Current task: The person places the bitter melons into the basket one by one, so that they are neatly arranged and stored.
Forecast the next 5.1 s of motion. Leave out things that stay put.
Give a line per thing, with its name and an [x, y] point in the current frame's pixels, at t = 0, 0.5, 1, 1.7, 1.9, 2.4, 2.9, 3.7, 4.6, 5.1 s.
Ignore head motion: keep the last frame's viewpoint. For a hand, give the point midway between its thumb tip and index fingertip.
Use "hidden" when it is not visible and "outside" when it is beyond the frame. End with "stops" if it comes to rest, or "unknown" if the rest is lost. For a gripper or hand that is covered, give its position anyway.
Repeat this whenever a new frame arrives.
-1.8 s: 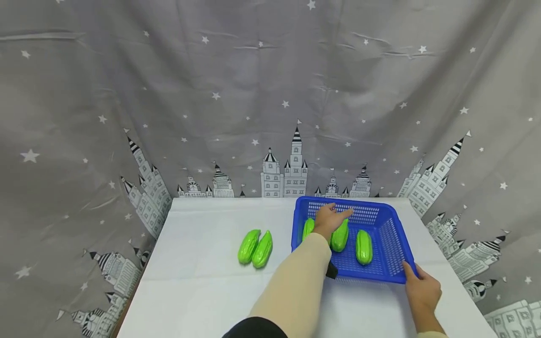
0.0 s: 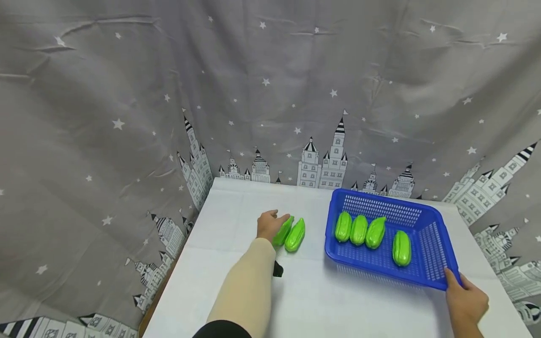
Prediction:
green bitter melon: [283, 231] [282, 229] [281, 211] [311, 190] [333, 189] [358, 216] [362, 247] [355, 255] stops
left hand: [273, 213] [271, 226] [270, 209] [299, 187] [320, 186] [347, 212] [353, 242] [344, 245] [354, 209] [336, 198]

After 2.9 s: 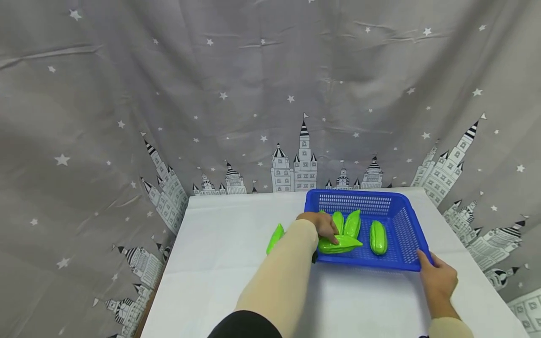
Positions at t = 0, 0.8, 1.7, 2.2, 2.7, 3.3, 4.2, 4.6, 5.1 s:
green bitter melon: [275, 239] [275, 239] [275, 239] [275, 239] [275, 239] [275, 239] [270, 220] [276, 207] [332, 203]
left hand: [329, 240] [322, 244] [326, 208] [308, 199] [261, 197] [265, 229] [260, 225] [266, 211] [320, 207]

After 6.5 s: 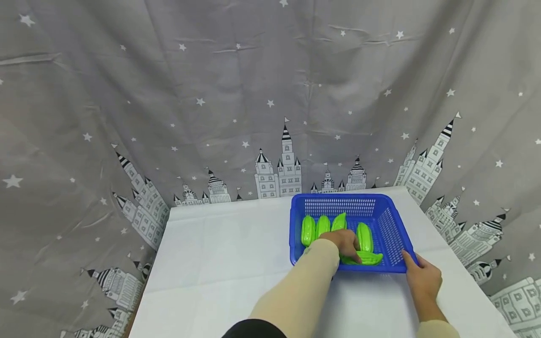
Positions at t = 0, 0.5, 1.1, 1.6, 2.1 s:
left hand: [351, 256] [350, 251] [342, 243] [286, 196] [223, 206]

